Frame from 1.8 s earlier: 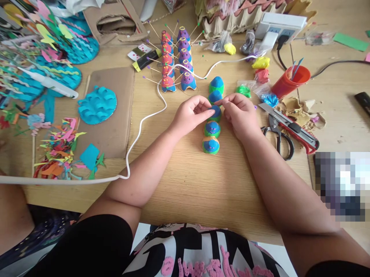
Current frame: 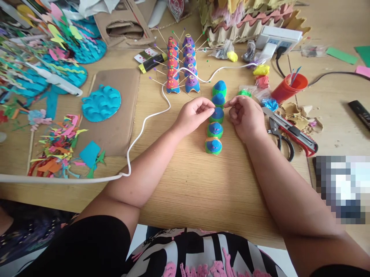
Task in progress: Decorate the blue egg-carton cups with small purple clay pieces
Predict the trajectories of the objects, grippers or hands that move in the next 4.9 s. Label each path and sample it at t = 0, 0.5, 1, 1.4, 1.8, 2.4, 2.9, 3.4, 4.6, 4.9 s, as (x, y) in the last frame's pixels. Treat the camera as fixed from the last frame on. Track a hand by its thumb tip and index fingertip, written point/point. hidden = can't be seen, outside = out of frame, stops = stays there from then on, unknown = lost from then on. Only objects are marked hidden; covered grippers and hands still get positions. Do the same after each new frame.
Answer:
left hand: (214, 110)/(213, 108) (213, 110)/(213, 108) (212, 111)/(213, 107) (216, 116)/(215, 106) (214, 111)/(213, 105) (219, 109)/(214, 105) (216, 103)/(213, 103) (215, 104)/(214, 104) (220, 106)/(216, 109) (218, 107)/(216, 108)
right hand: (239, 86)/(233, 104) (234, 90)/(236, 104) (240, 85)/(237, 109) (238, 86)/(237, 107) (236, 87)/(237, 106) (230, 89)/(232, 109) (230, 91)/(232, 111) (230, 92)/(231, 114) (229, 98)/(224, 117) (221, 105)/(222, 113)

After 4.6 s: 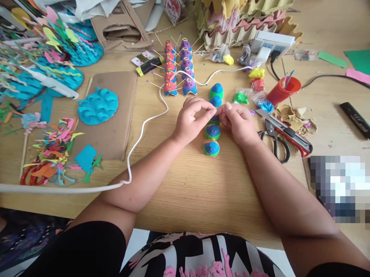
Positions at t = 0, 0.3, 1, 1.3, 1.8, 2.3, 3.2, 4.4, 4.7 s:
right hand: (225, 101)/(220, 120) (218, 108)/(219, 115) (219, 107)/(221, 111) (219, 107)/(221, 112) (220, 104)/(222, 112) (220, 104)/(221, 113) (218, 108)/(219, 115) stops

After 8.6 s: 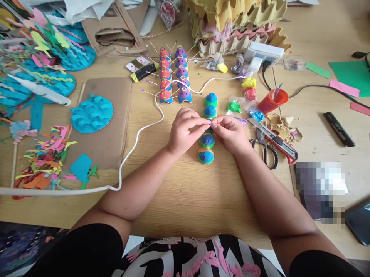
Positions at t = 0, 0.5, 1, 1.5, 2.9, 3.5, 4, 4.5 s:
left hand: (208, 123)/(210, 123) (208, 123)/(209, 123) (208, 123)/(209, 122) (209, 122)/(207, 122) (206, 122)/(207, 120) (203, 126)/(207, 116) stops

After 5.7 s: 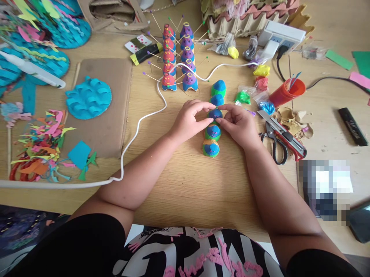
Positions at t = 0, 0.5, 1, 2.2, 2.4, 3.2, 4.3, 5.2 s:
left hand: (209, 119)/(214, 108) (211, 117)/(213, 108) (212, 116)/(214, 108) (211, 112)/(212, 105) (210, 110)/(211, 105) (218, 119)/(215, 111) (218, 118)/(211, 116) (210, 110)/(210, 102)
right hand: (213, 118)/(216, 110) (214, 115)/(216, 111) (217, 113)/(215, 111) (240, 100)/(245, 95) (235, 105)/(245, 96) (223, 114)/(221, 90) (217, 117)/(216, 120) (230, 104)/(227, 119)

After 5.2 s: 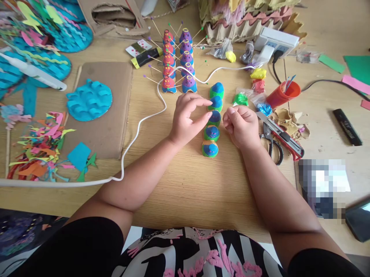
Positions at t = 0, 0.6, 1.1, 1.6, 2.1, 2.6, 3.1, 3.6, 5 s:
left hand: (209, 111)/(209, 104) (210, 112)/(212, 109) (214, 115)/(214, 113) (217, 118)/(215, 117) (212, 111)/(213, 108) (217, 115)/(216, 114) stops
right hand: (228, 105)/(226, 120) (234, 100)/(229, 122) (228, 106)/(221, 121) (219, 113)/(220, 128) (218, 114)/(216, 120) (217, 115)/(216, 121) (215, 116)/(214, 118) (217, 117)/(214, 120) (218, 115)/(218, 123)

